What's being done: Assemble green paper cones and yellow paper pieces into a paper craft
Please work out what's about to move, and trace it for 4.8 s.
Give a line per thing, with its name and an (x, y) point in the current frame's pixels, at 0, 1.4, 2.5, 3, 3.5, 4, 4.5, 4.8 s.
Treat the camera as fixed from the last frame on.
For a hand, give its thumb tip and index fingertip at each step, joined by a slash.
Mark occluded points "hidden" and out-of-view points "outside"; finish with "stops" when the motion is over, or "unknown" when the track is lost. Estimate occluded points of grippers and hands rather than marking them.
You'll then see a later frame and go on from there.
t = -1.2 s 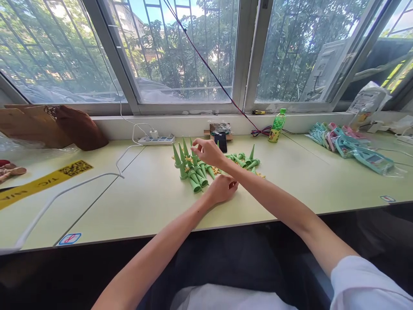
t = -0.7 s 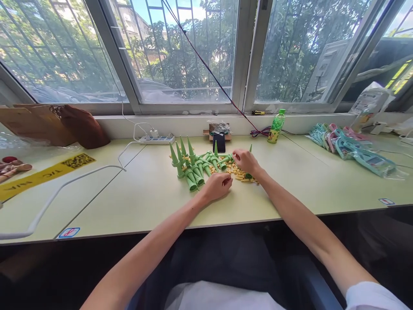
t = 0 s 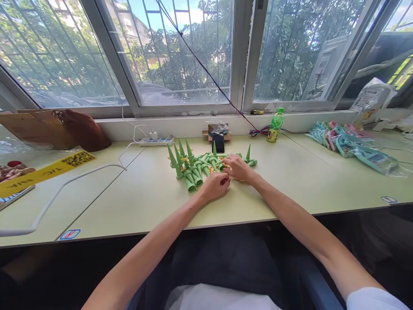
small yellow paper piece: hidden hidden hidden (227, 171) (225, 170) (223, 161) stops
left hand: (229, 180)/(225, 187) (216, 159)/(222, 176) (220, 161)/(216, 168) stops
right hand: (225, 168)/(222, 166) (223, 165)/(223, 164) (229, 168)/(228, 170) (228, 171)/(228, 172) (228, 172)/(227, 172) (224, 162)/(222, 161) (222, 159)/(220, 159) (223, 158)/(221, 159)

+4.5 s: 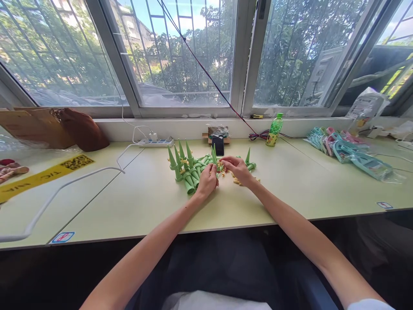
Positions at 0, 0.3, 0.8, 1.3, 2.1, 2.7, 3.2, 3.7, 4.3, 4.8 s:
left hand: (218, 164)/(218, 171) (218, 164)/(218, 171) (219, 164)/(219, 171) (219, 164)/(219, 172) (228, 169)/(222, 172) (227, 169)/(224, 170) (228, 170)/(225, 174) (227, 169)/(225, 175) (222, 166)/(223, 177) (221, 165)/(223, 173)

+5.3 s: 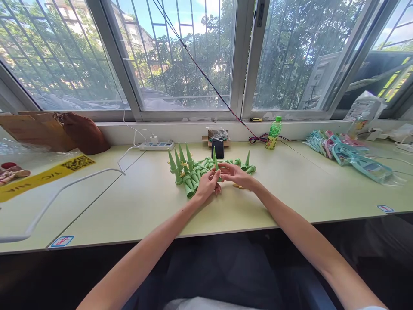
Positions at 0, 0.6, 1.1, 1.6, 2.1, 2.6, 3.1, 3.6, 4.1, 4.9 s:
green paper cone: (215, 162) (215, 165) (216, 170) (218, 169) (218, 168) (218, 169) (221, 170) stops
right hand: (220, 177)/(215, 166) (220, 180)/(213, 167) (219, 175)/(214, 165) (222, 167)/(222, 169) (222, 167)/(225, 172) (220, 167)/(227, 173) (223, 165)/(231, 174) stops

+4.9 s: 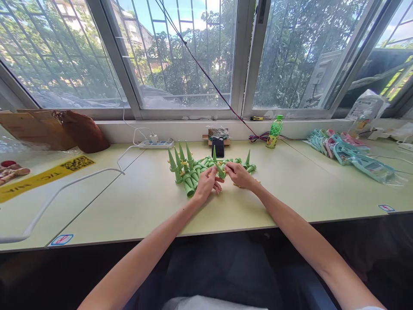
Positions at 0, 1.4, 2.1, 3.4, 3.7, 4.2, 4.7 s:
left hand: (219, 164)/(220, 173) (223, 166)/(222, 174) (225, 168)/(223, 173) (228, 177)/(220, 171) stops

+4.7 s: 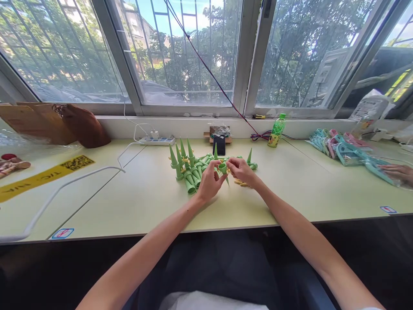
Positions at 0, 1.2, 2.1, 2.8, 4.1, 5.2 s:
left hand: (227, 174)/(221, 166) (223, 174)/(225, 169) (220, 163)/(219, 173) (229, 171)/(222, 173) (225, 164)/(223, 169) (227, 173)/(224, 171)

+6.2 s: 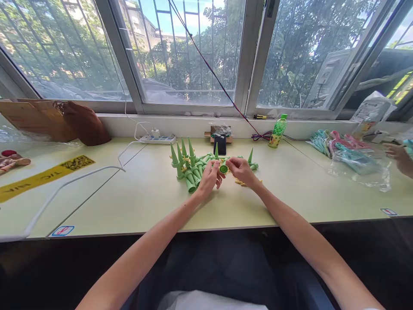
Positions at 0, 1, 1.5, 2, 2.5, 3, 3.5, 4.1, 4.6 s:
left hand: (220, 160)/(221, 166) (230, 172)/(224, 165) (230, 174)/(224, 161) (221, 160)/(222, 167) (225, 162)/(224, 171) (227, 166)/(222, 170) (232, 173)/(223, 167) stops

